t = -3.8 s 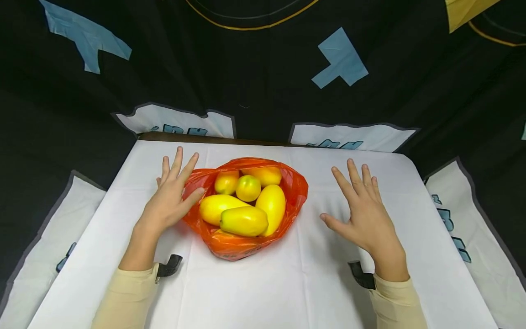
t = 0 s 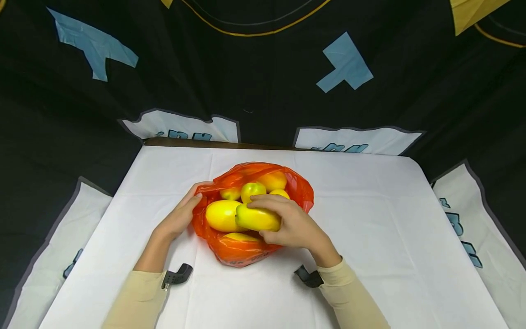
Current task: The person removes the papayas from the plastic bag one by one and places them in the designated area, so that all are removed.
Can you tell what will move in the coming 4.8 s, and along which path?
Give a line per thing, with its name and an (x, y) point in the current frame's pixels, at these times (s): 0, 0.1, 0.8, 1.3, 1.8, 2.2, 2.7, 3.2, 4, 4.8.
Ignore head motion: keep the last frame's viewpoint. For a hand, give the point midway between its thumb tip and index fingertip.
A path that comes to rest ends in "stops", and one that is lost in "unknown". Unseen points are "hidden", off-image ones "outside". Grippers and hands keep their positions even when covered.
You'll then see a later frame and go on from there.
small yellow papaya with green tip: (258, 218) (264, 212) (298, 186) (321, 177) (332, 179) (338, 182) (339, 186) (338, 190) (343, 193) (343, 193)
right hand: (249, 219) (254, 213) (289, 186) (312, 175) (323, 176) (329, 179) (331, 184) (331, 187) (334, 174) (282, 191)

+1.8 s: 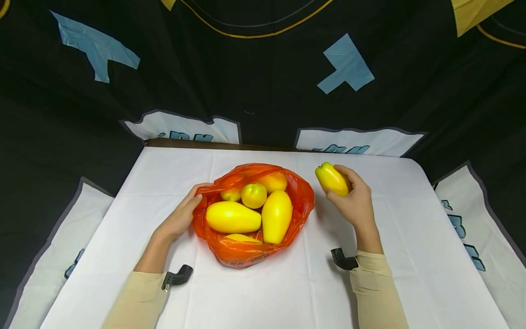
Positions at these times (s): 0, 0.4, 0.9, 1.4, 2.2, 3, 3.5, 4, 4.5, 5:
small yellow papaya with green tip: (333, 180) (339, 183) (340, 187) (339, 191) (344, 194) stops
large yellow papaya: (277, 217) (277, 217) (277, 217) (277, 217) (277, 217) (277, 217) (277, 217) (268, 221) stops
right hand: (323, 178) (330, 180) (331, 185) (332, 188) (335, 176) (282, 192) (263, 195) (260, 210) (259, 214) (258, 217)

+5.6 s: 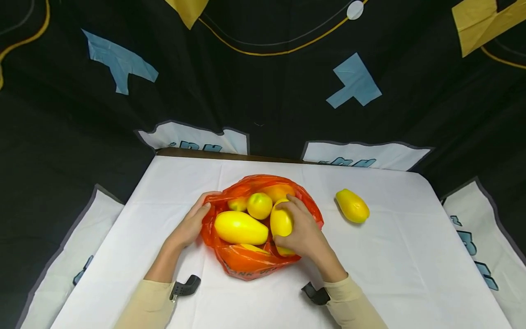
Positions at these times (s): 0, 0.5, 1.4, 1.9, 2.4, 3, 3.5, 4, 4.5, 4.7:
large yellow papaya: (284, 227) (290, 219) (331, 201) (350, 198) (367, 198) (384, 196) (389, 200) (393, 205) (390, 213) (388, 215)
right hand: (270, 223) (277, 215) (317, 195) (337, 192) (352, 191) (370, 188) (377, 191) (383, 196) (379, 203) (376, 204)

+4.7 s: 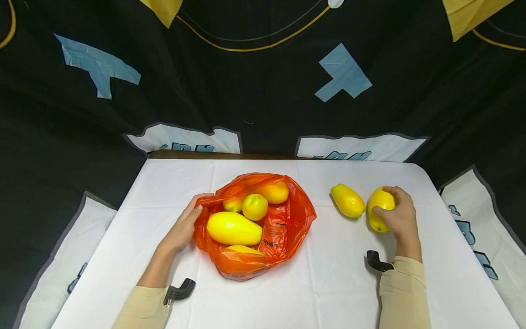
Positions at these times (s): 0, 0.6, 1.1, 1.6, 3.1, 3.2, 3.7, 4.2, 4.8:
right hand: (372, 198) (370, 196) (379, 189) (387, 174) (300, 175) (293, 177) (268, 185) (247, 197) (244, 208)

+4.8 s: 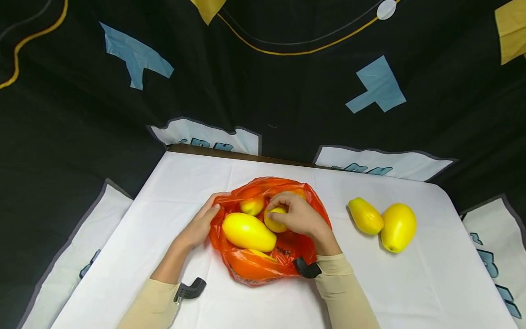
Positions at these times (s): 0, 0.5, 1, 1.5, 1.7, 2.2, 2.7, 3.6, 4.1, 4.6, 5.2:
small yellow papaya: (276, 219) (277, 220) (285, 209) (304, 199) (312, 195) (343, 191) (351, 202) (339, 215) (341, 216) stops
right hand: (262, 213) (265, 217) (275, 208) (293, 199) (302, 196) (331, 191) (340, 198) (325, 213) (328, 210) (341, 201) (338, 188)

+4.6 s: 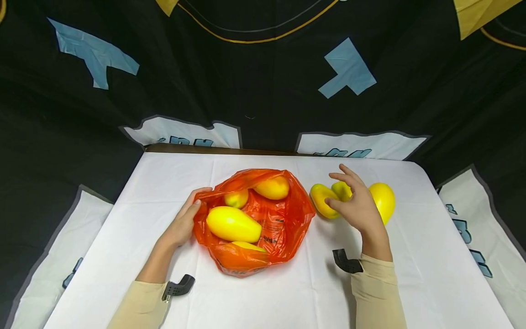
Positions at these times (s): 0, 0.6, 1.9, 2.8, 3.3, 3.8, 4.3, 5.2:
large yellow papaya: (233, 225) (233, 225) (233, 225) (233, 225) (234, 226) (239, 226) (243, 227) (249, 218)
right hand: (320, 188) (316, 175) (247, 179) (221, 217) (222, 227) (227, 229) (231, 228) (238, 219)

